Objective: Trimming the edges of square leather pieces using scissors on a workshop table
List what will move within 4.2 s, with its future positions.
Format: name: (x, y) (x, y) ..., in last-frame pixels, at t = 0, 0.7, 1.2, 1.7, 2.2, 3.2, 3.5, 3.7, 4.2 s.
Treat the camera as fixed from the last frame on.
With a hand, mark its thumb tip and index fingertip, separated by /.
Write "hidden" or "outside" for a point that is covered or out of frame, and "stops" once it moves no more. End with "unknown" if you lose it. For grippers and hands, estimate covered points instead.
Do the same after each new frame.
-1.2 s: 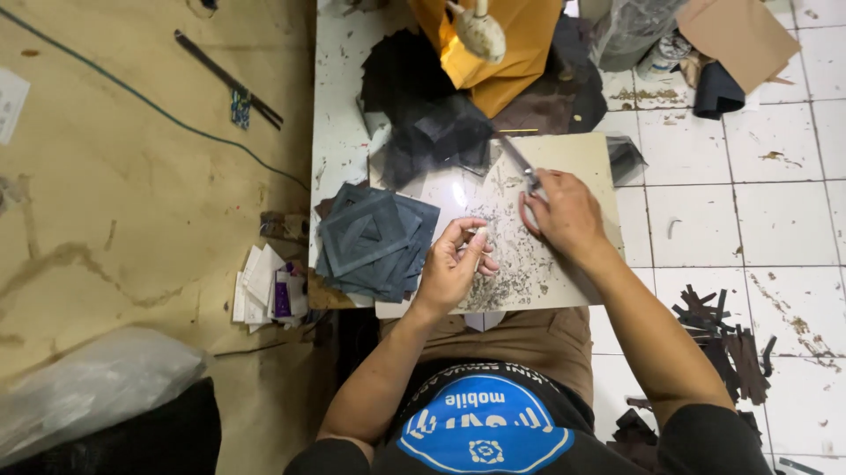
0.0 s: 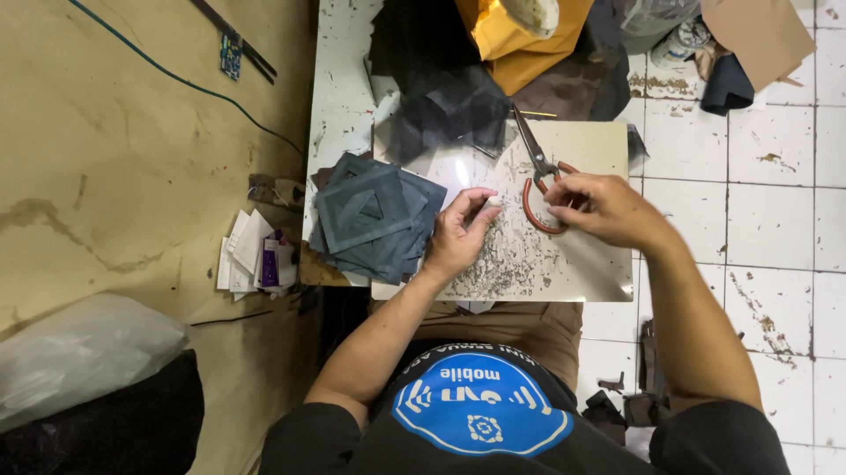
large scissors with red-brown handles: (542, 166) (546, 234) (547, 237) (547, 238) (552, 225) (563, 230) (562, 235) (556, 238) (555, 234)
left hand: (498, 209)/(495, 193) (494, 210)/(499, 203) (493, 213)/(493, 212) (495, 214)/(494, 215) (492, 206)/(493, 197) (492, 198)/(499, 185) stops
right hand: (553, 211)/(542, 201) (543, 263)/(544, 222) (552, 265)/(547, 225) (554, 268)/(547, 226) (551, 253)/(550, 214) (558, 255)/(567, 223) (552, 262)/(563, 232) (548, 264)/(557, 233) (552, 260)/(557, 227)

